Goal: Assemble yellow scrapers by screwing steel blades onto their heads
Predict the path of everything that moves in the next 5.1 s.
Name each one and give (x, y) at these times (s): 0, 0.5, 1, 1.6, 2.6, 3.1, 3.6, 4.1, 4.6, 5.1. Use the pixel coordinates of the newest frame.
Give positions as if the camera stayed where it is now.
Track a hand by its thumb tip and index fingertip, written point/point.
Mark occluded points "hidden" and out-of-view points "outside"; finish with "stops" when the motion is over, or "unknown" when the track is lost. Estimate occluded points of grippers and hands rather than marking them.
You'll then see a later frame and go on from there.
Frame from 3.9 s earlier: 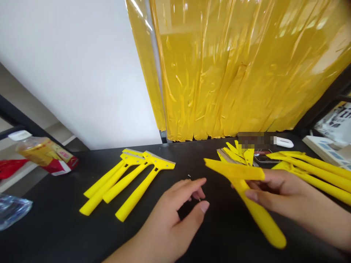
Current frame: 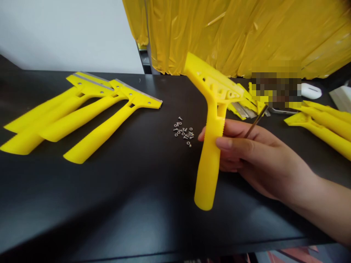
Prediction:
yellow scraper handle: (213, 131) (213, 133) (212, 147) (162, 149) (176, 171) (175, 172) (178, 178) (175, 175) (174, 170) (175, 170)
small screwdriver: (253, 126) (252, 123) (267, 133) (234, 116) (240, 113) (242, 123) (247, 142) (242, 129) (240, 130) (230, 133)
steel blade: hidden hidden hidden hidden (227, 108) (221, 128) (217, 130) (216, 124) (214, 124) (202, 130)
yellow clamp plate: hidden hidden hidden (279, 73) (248, 87) stops
right hand: (210, 140)/(204, 143) (211, 139)/(201, 141) (212, 161)/(198, 156) (245, 115)/(231, 96) (236, 114)/(235, 119) (225, 117)/(221, 136) (219, 141)/(229, 150) (222, 131)/(201, 125) (219, 134)/(196, 118) (207, 135)/(205, 143)

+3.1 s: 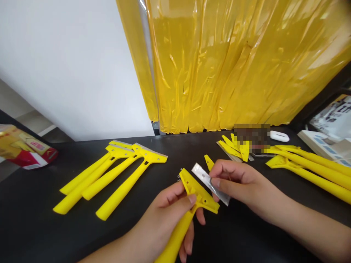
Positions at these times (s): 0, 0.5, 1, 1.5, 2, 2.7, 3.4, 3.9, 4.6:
yellow scraper handle: (184, 223) (187, 229) (184, 226) (184, 220) (184, 221) (185, 225) (183, 236) (183, 236) (178, 230)
small screwdriver: (232, 173) (233, 192) (223, 184) (222, 185) (220, 185) (222, 188) (219, 198) (224, 199) (224, 171)
steel blade: (211, 183) (211, 183) (207, 180) (205, 181) (201, 183) (207, 191) (207, 201) (204, 203) (200, 195)
left hand: (200, 190)/(206, 198) (203, 194)/(206, 201) (200, 191)/(201, 200) (197, 189)/(200, 197) (199, 189)/(201, 199) (201, 193)/(202, 206) (207, 199)/(201, 221) (205, 195)/(197, 223) (198, 189)/(194, 213)
right hand: (209, 178)/(214, 188) (214, 192)/(223, 199) (212, 185)/(198, 181) (210, 188)/(194, 177) (204, 188)/(205, 193) (202, 197)/(211, 199) (201, 204)/(214, 206) (206, 196)/(216, 203) (217, 177)/(218, 171)

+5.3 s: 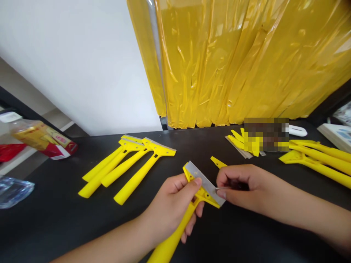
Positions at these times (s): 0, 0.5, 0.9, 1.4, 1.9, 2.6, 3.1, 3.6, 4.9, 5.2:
yellow scraper handle: (187, 215) (187, 217) (187, 217) (188, 215) (190, 227) (188, 222) (186, 225) (213, 212) (174, 202) (174, 203)
small screwdriver: (233, 187) (227, 188) (232, 166) (228, 169) (234, 192) (234, 190) (232, 188) hidden (220, 198) (218, 200)
steel blade: (206, 183) (206, 184) (206, 184) (206, 183) (205, 189) (211, 185) (211, 184) (214, 190) (186, 156) (187, 156)
yellow clamp plate: (219, 163) (219, 163) (219, 163) (223, 169) (217, 195) (208, 193) (208, 193) (218, 207) (185, 165) (185, 166)
left hand: (204, 176)/(202, 198) (209, 181)/(203, 205) (207, 180)/(203, 201) (206, 180)/(203, 202) (213, 190)/(212, 212) (206, 183)/(207, 206) (214, 196)/(206, 202) (197, 211)/(207, 198) (189, 163)/(191, 184) (190, 164)/(191, 185)
right hand: (212, 195)/(225, 200) (209, 192)/(225, 202) (225, 166)/(228, 162) (223, 174)/(232, 178) (209, 198)/(219, 215) (209, 191)/(222, 204) (209, 188)/(225, 202) (219, 217)/(232, 229) (209, 188)/(197, 187) (208, 192)/(198, 189)

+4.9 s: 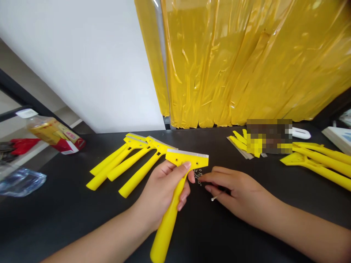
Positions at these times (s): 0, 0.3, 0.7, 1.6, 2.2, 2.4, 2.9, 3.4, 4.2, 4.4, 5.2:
yellow scraper handle: (175, 196) (175, 197) (176, 200) (178, 203) (178, 206) (178, 206) (168, 191) (168, 189) (170, 193) stops
small screwdriver: (220, 195) (218, 197) (216, 199) (239, 175) (242, 170) (243, 168) (222, 166) (225, 157) (232, 172) (225, 175) (228, 176)
steel blade: (188, 153) (189, 153) (190, 155) (197, 159) (198, 161) (198, 161) (177, 147) (175, 146) (180, 149) stops
yellow clamp plate: (187, 161) (188, 161) (189, 162) (196, 168) (196, 170) (196, 170) (177, 153) (175, 153) (179, 155) stops
left hand: (191, 160)/(193, 180) (191, 161)/(193, 180) (192, 161)/(193, 182) (197, 167)/(197, 189) (199, 169)/(197, 189) (198, 169)/(197, 189) (183, 154)/(181, 170) (181, 154)/(180, 169) (185, 157)/(184, 172) stops
right hand: (210, 186)/(198, 184) (209, 189)/(198, 186) (209, 187)/(207, 192) (222, 174)/(225, 186) (217, 174)/(224, 183) (216, 173)/(221, 182) (217, 169)/(210, 162) (221, 171)/(212, 157) (225, 177)/(222, 173) (222, 180)/(219, 177) (224, 180)/(221, 180)

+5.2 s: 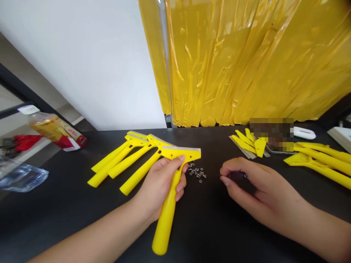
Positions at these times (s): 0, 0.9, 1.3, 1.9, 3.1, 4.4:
yellow scraper handle: (171, 191) (172, 192) (173, 193) (173, 194) (173, 196) (177, 203)
small screwdriver: (230, 175) (231, 172) (230, 169) (229, 168) (229, 166) (264, 173)
steel blade: (182, 148) (183, 149) (184, 150) (184, 150) (186, 152) (194, 160)
yellow clamp plate: (181, 155) (183, 156) (183, 156) (184, 157) (185, 159) (193, 167)
left hand: (186, 155)/(186, 172) (187, 157)/(186, 174) (187, 157)/(187, 174) (187, 157)/(187, 174) (190, 160)/(189, 176) (197, 167)/(192, 186)
right hand: (226, 179)/(223, 179) (226, 174)/(224, 173) (225, 170)/(224, 171) (227, 166)/(225, 168) (225, 162)/(226, 165) (251, 175)/(251, 170)

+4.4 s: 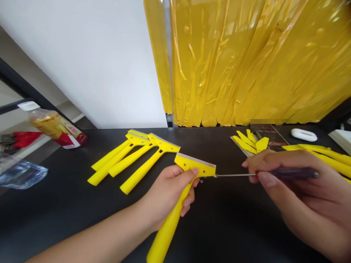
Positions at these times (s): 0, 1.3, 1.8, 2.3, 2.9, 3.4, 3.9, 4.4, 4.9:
yellow scraper handle: (179, 203) (180, 211) (179, 212) (178, 213) (179, 211) (177, 210) (177, 209) (176, 204) (170, 188)
small screwdriver: (269, 174) (250, 192) (247, 185) (244, 179) (244, 185) (241, 179) (238, 178) (231, 175) (224, 167)
steel blade: (196, 160) (200, 165) (200, 166) (200, 165) (200, 166) (198, 164) (197, 163) (190, 154) (183, 143)
yellow clamp plate: (195, 167) (198, 172) (198, 173) (198, 172) (198, 173) (196, 171) (195, 170) (188, 161) (182, 150)
small screw: (216, 176) (209, 179) (208, 179) (206, 179) (207, 179) (205, 176) (204, 175) (197, 165) (190, 153)
left hand: (200, 167)/(194, 186) (202, 174)/(196, 192) (201, 174)/(196, 192) (202, 174)/(196, 191) (201, 173)/(195, 190) (201, 172)/(194, 189) (199, 171)/(193, 187) (194, 166)/(191, 183) (186, 153)/(186, 167)
right hand: (255, 175)/(255, 170) (248, 203)/(237, 187) unknown

